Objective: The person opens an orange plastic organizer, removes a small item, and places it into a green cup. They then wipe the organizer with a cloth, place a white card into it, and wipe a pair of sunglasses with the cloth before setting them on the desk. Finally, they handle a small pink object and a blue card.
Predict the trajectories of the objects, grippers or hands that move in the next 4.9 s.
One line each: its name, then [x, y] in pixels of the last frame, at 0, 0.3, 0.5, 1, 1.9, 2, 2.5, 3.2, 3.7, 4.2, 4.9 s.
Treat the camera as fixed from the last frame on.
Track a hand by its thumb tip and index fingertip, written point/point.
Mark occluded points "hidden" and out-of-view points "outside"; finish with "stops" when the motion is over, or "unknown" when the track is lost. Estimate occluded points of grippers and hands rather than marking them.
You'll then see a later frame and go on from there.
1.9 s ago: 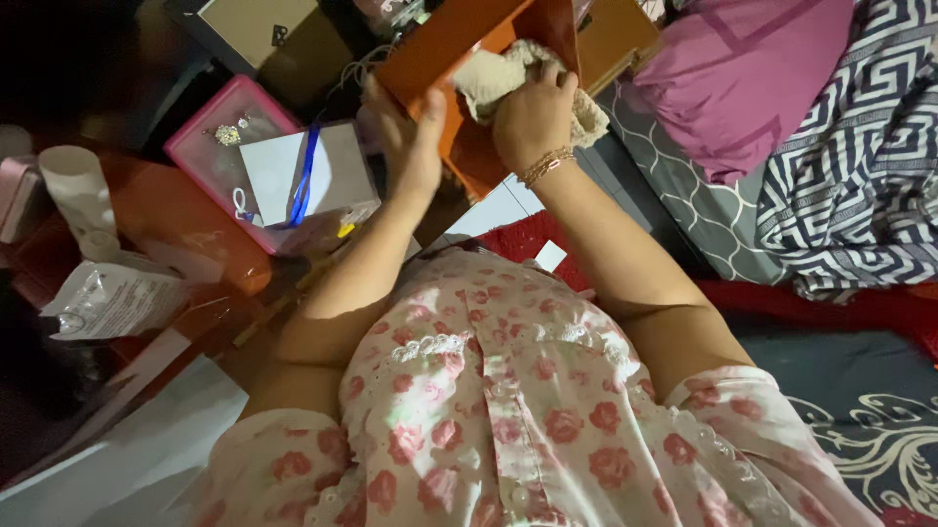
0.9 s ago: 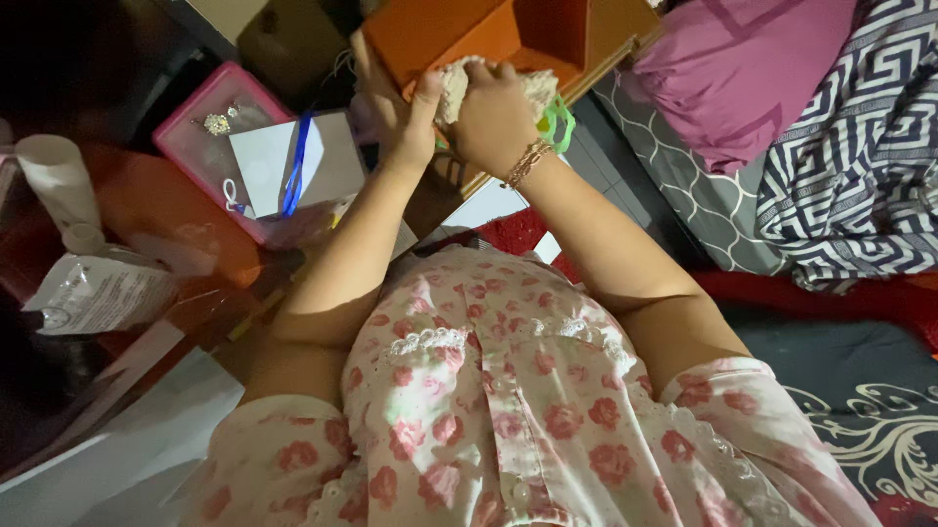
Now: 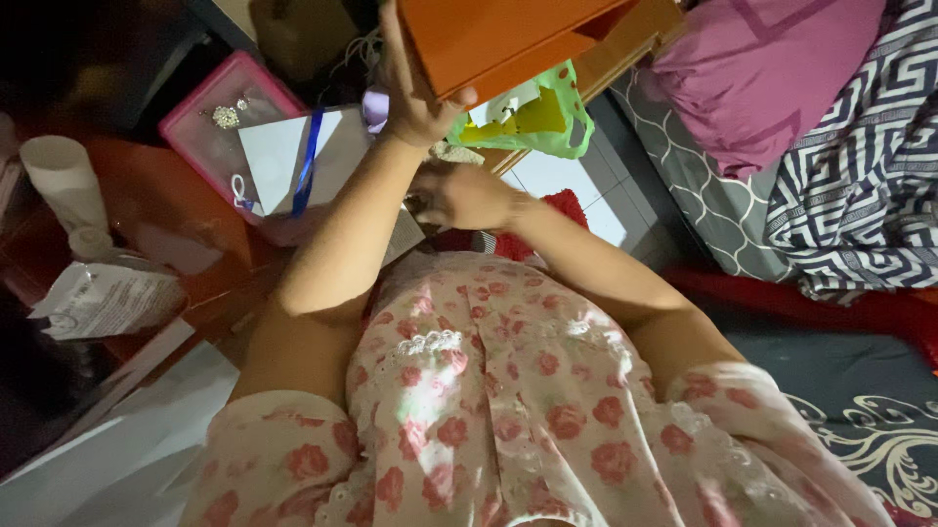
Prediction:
orange plastic drawer: [513, 32] [531, 60] [542, 71] [522, 144] [484, 123] [465, 131] [404, 260] [298, 322] [295, 310] [285, 303] [269, 288]
beige cloth: [454, 155] [410, 211] stops
left hand: [470, 99]/outside [457, 119]/[433, 4] [453, 128]/[453, 20] [434, 105]/[439, 92] [463, 203]/[386, 144] [443, 214]/[366, 155] [392, 310]/[321, 247] [282, 353]/[255, 313] [278, 341]/[253, 302] [260, 328]/[239, 289] [231, 313]/[234, 284]
right hand: [432, 217]/[418, 193] [593, 124]/outside [589, 133]/[627, 9] [545, 212]/[573, 156] [608, 148]/[551, 110] [623, 135]/[567, 90] [532, 232]/[498, 171] [394, 271]/[377, 242] [389, 255]/[370, 234] [374, 245]/[359, 226] [350, 226]/[337, 213]

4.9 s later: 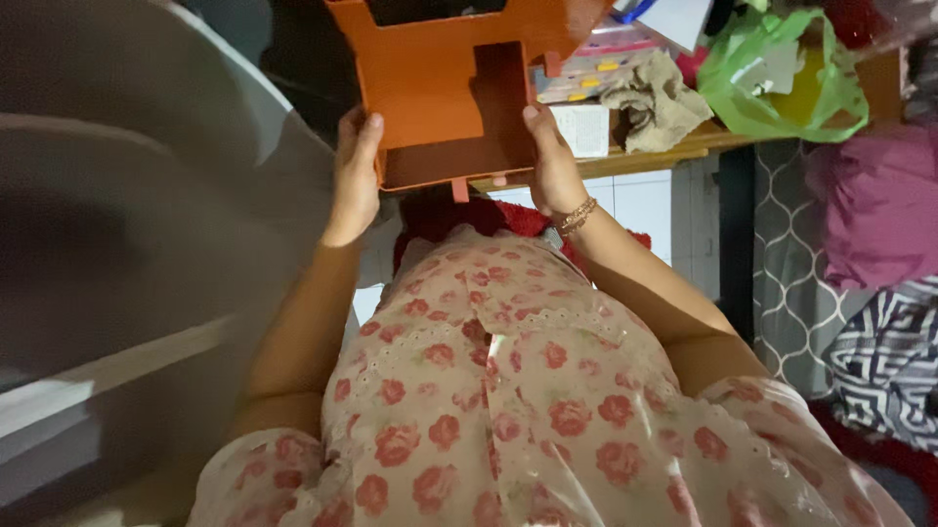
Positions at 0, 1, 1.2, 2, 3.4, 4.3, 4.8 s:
orange plastic drawer: [447, 110] [416, 106] stops
white card badge with blue lanyard: [663, 18] outside outside [629, 85] [481, 108] [578, 78] [584, 72]
left hand: [371, 121]/[375, 104] [568, 154]/[563, 124] [578, 123]/[555, 91] [546, 102]/[547, 58] [445, 139]/[439, 68] [444, 112]/[442, 84] [492, 147]/[510, 132]
right hand: [534, 110]/[512, 100] [598, 51]/[590, 4] [621, 58]/[606, 22] [609, 137]/[648, 71] [547, 143]/[538, 146] [600, 120]/[589, 134] [604, 109]/[587, 119]

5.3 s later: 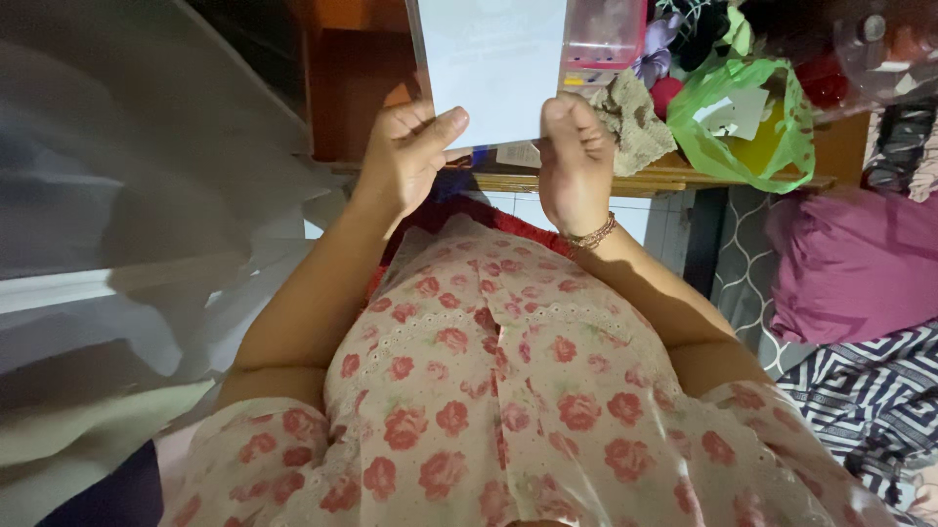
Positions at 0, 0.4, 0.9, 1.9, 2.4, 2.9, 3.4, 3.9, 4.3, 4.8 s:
white card badge with blue lanyard: [491, 62] [488, 56] [478, 47] [512, 94] [442, 142] [408, 100] [414, 101] stops
left hand: [459, 118]/[473, 106] [448, 101]/[470, 91] [442, 87]/[457, 63] [459, 141]/[478, 118] [418, 184]/[416, 161] [363, 143]/[337, 92] [367, 137]/[346, 92] stops
right hand: [569, 103]/[537, 102] [574, 125]/[509, 135] [482, 192]/[468, 178] outside [478, 125]/[469, 89] [469, 99]/[448, 76] [440, 148]/[422, 76] [446, 127]/[435, 94] [456, 121]/[457, 92] [459, 134]/[468, 109]

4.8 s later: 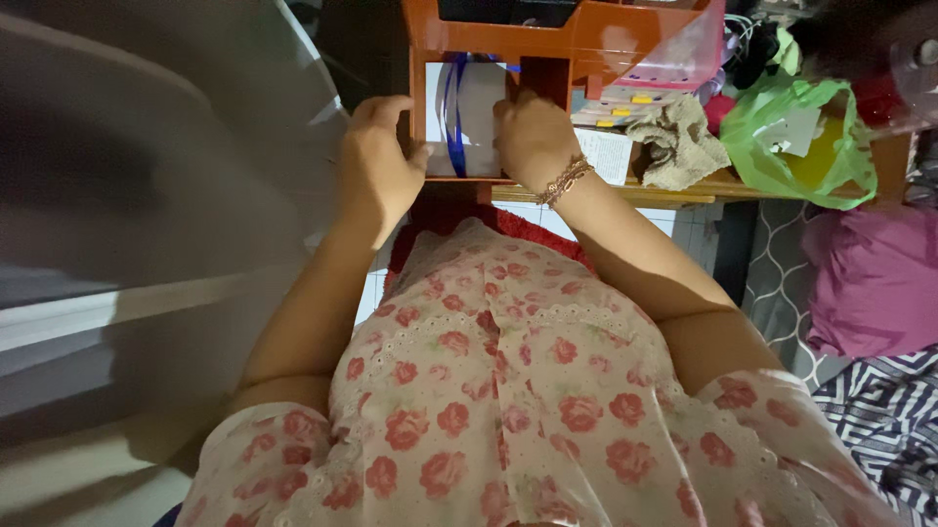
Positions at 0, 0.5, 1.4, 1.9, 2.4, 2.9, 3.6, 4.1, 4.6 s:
black sunglasses: hidden hidden hidden hidden hidden [706, 57] [731, 88] [732, 90] [659, 116]
green plastic bag: [797, 141] [797, 141] [797, 141] [797, 141] [787, 123] [786, 138] [794, 138] stops
left hand: [423, 147]/[406, 104] [427, 147]/[411, 101] [621, 185]/[643, 135] [620, 175]/[629, 137] [672, 188]/[666, 167] [654, 210]/[672, 181] [621, 169]/[618, 144] [661, 139]/[641, 67] [624, 134]/[613, 102]
right hand: [501, 146]/[510, 122] [481, 150]/[483, 136] [604, 195]/[620, 158] [642, 196]/[659, 159] [740, 146]/[759, 116] [666, 54]/[683, 69] [680, 117]/[703, 94] [747, 130]/[735, 112] [688, 142]/[684, 114]

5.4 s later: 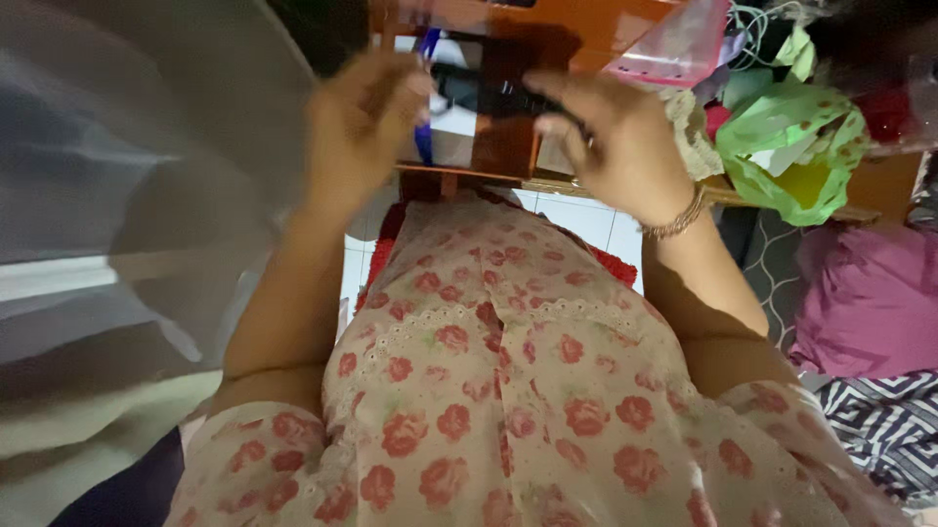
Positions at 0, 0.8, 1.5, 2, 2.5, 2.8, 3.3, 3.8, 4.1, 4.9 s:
black sunglasses: [498, 97] [447, 143] [406, 156] [406, 156] [420, 167] [443, 154] [495, 87] [615, 172] [647, 216] [616, 239]
left hand: [425, 83]/[427, 65] [383, 72]/[379, 60] [574, 146]/[582, 114] [617, 143]/[613, 128] [379, 134]/[378, 132] [411, 153]/[405, 132] [456, 108]/[447, 78] [570, 189]/[561, 160] [606, 224]/[607, 202] [599, 224]/[603, 239]
right hand: [531, 130]/[532, 88] [486, 144]/[466, 132] [588, 132]/[595, 143] [614, 156]/[613, 141] [570, 153]/[565, 138] [530, 130]/[527, 119] [549, 117]/[566, 64] [589, 178]/[620, 124] [686, 192]/[664, 188] [640, 203]/[626, 188]

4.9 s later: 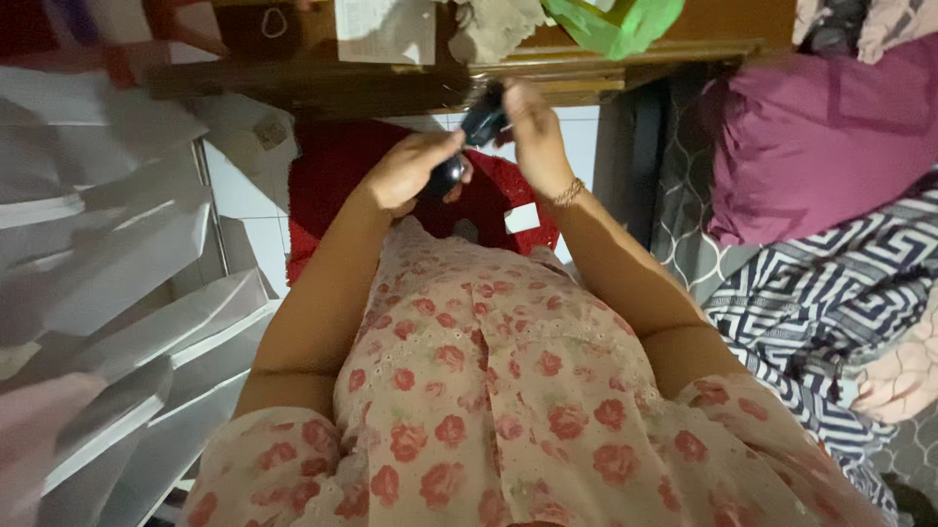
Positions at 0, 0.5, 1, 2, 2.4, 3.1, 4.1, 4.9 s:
beige cloth: [495, 26] outside [469, 10] [579, 35] [562, 53] [545, 43] [545, 67] [482, 81]
black sunglasses: [466, 139] [425, 55] [421, 105] [485, 50] [492, 51] [514, 43] [503, 56] [446, 115]
left hand: [458, 130]/[475, 148] [411, 54]/[440, 68] [435, 34]/[467, 45] [466, 41]/[493, 65] [466, 45]/[497, 47] [498, 68]/[494, 50] [497, 77]/[485, 42] [468, 78]/[475, 82]
right hand: [507, 99]/[497, 87] [485, 12]/outside [440, 75]/[434, 20] outside [639, 31]/outside [515, 43]/[514, 24] [519, 51]/[524, 44] [488, 76]/[489, 31]

